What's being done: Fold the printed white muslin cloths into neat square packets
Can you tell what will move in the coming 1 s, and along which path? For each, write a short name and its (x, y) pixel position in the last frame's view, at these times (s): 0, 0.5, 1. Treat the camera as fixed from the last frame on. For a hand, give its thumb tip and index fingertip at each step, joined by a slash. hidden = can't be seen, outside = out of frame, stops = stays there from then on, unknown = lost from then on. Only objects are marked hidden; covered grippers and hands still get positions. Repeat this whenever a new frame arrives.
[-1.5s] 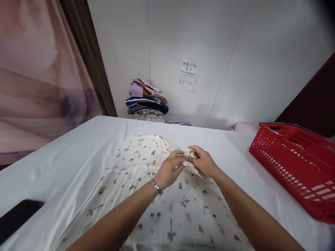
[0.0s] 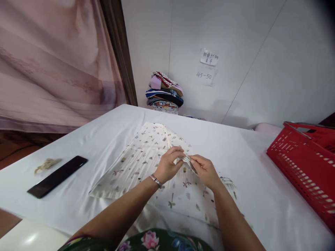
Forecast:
left hand: (182, 160)/(186, 157) (184, 161)/(188, 160) (185, 160)/(189, 148)

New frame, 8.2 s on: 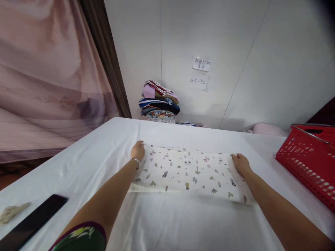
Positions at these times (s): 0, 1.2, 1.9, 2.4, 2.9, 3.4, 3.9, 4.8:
printed white muslin cloth: (188, 173) (188, 173) (179, 182) (175, 184) (174, 204) (172, 204) (171, 204) (173, 204)
left hand: (142, 145)/(143, 142) (145, 154)/(138, 156) (121, 172)/(114, 169) (113, 174)/(109, 171) (98, 199)/(94, 193) (165, 171)/(166, 169) (170, 168)/(172, 167) (170, 167)/(169, 167)
right hand: (233, 154)/(233, 156) (231, 158)/(236, 159) (228, 170)/(234, 166) (235, 196)/(239, 186) (249, 222)/(249, 207) (195, 178)/(191, 175) (192, 170)/(191, 172) (201, 172)/(203, 175)

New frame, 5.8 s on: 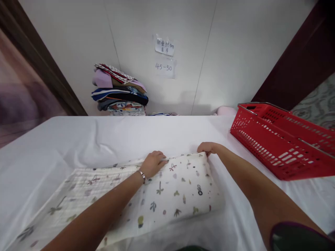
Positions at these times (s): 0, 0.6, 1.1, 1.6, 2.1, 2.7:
left hand: (166, 161)/(166, 158) (165, 168)/(163, 163) (133, 171)/(132, 168) (126, 183)/(129, 182) (135, 176)/(132, 174) (135, 162)/(135, 161)
right hand: (199, 155)/(197, 156) (191, 153)/(190, 153) (171, 166)/(170, 162) (173, 170)/(169, 163) (176, 169)/(175, 169) (173, 157)/(174, 159)

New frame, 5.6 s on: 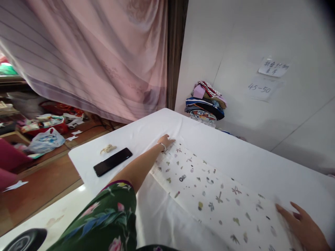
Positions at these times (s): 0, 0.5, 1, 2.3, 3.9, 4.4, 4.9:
printed white muslin cloth: (209, 192) (217, 197) (206, 196) (201, 186) (208, 197) (207, 197) (223, 209)
left hand: (174, 141)/(169, 137) (158, 154)/(155, 150) (160, 154)/(157, 148) (188, 159)/(188, 148) (180, 160)/(178, 150) (159, 154)/(154, 152) (166, 181)/(161, 178)

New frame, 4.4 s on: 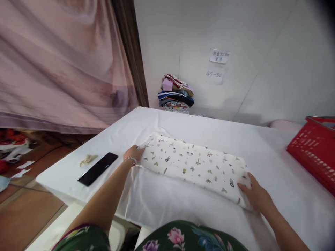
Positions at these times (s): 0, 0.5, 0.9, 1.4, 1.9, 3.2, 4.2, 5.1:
printed white muslin cloth: (191, 165) (203, 168) (204, 170) (206, 172) (198, 170) (196, 166) (197, 172) (198, 171)
left hand: (144, 148)/(139, 148) (156, 166)/(151, 166) (157, 157)/(153, 155) (155, 164)/(153, 162) (155, 168)/(152, 170) (158, 147)/(162, 148) (156, 150)/(156, 152) (155, 172)/(153, 170)

